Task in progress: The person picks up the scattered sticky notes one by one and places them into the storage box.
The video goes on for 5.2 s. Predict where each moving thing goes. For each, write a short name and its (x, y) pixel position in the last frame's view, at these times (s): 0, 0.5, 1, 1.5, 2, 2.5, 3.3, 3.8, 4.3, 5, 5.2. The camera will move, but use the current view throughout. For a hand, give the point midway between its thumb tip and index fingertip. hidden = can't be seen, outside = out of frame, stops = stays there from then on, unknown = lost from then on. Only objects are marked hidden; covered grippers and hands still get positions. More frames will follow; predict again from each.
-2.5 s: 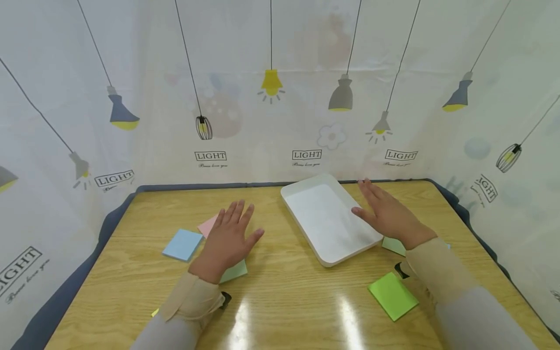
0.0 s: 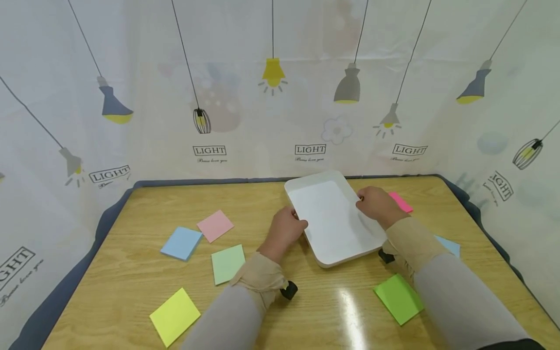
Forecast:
white rectangular tray: (333, 217) (331, 218) (323, 220) (311, 225) (302, 230) (297, 234) stops
left hand: (303, 218) (302, 220) (292, 221) (279, 223) (270, 223) (264, 223) stops
right hand: (355, 203) (357, 206) (350, 210) (339, 217) (334, 222) (328, 228) (327, 230) (326, 230) (325, 230) (350, 219) (364, 219)

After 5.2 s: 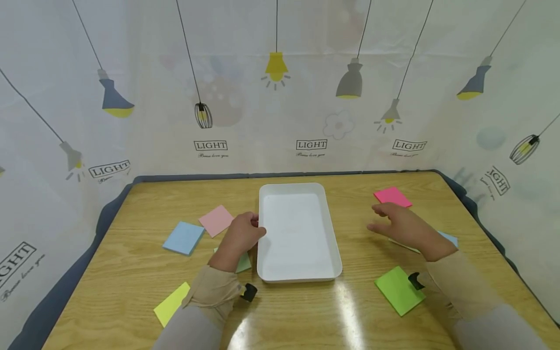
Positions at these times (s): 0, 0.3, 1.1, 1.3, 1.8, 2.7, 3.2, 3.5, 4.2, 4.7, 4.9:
pale green sticky note pad: (408, 233) (408, 233) (401, 234) (401, 234) (402, 235) (402, 235) (401, 230) (400, 226) (394, 230) (345, 209) (326, 202)
right hand: (365, 214) (381, 220) (393, 229) (393, 229) (394, 229) (402, 221) (396, 210) (396, 207) (392, 213) (357, 196) (340, 191)

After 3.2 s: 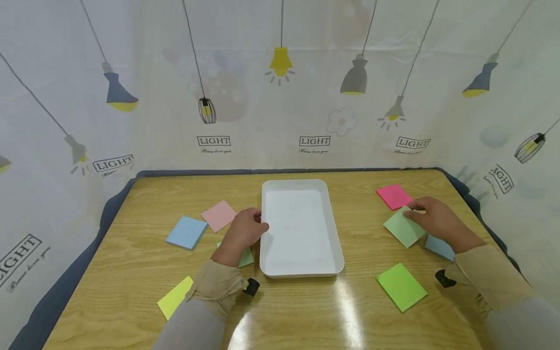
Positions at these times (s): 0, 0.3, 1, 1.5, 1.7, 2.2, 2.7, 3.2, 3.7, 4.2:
pale green sticky note pad: (405, 227) (405, 224) (402, 227) (358, 206) (341, 199) (311, 199) (298, 196) (297, 198) stops
right hand: (399, 208) (399, 204) (394, 211) (360, 193) (343, 188) (318, 188) (307, 186) (308, 190) stops

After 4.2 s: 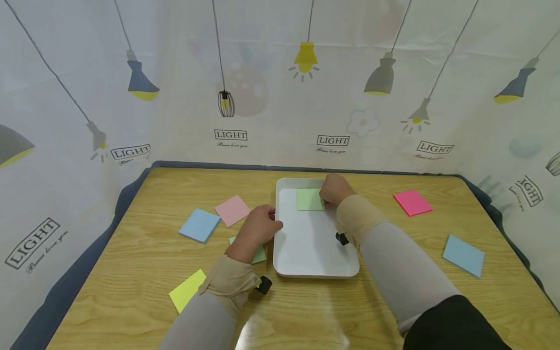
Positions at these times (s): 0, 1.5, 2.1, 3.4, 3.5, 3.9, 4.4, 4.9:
right hand: (325, 194) (357, 180) (399, 188) (400, 202) (400, 202) (404, 200) (409, 199) (410, 202)

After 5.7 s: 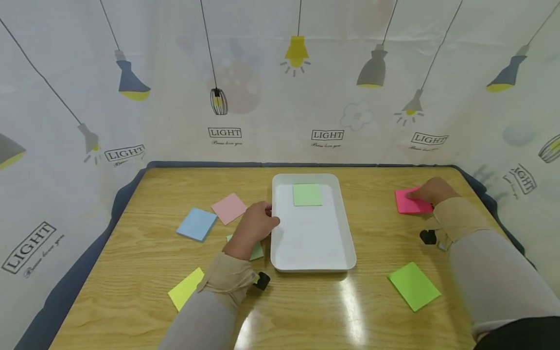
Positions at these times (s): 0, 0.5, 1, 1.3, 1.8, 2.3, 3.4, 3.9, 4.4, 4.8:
hot pink sticky note pad: (413, 201) (414, 201) (406, 196) (394, 190) (371, 181) (335, 182) (311, 193) stops
right hand: (414, 193) (414, 192) (406, 184) (394, 179) (370, 172) (338, 172) (319, 182) stops

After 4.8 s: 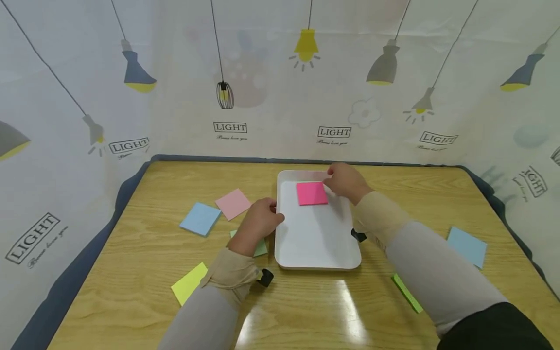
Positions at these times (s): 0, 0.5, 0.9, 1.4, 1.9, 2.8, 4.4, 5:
light blue sticky note pad: (467, 247) (467, 247) (467, 247) (467, 247) (467, 247) (469, 250) (476, 251) (460, 235)
right hand: (326, 178) (358, 179) (387, 183) (422, 194) (442, 218) (450, 239) (461, 228) (447, 216)

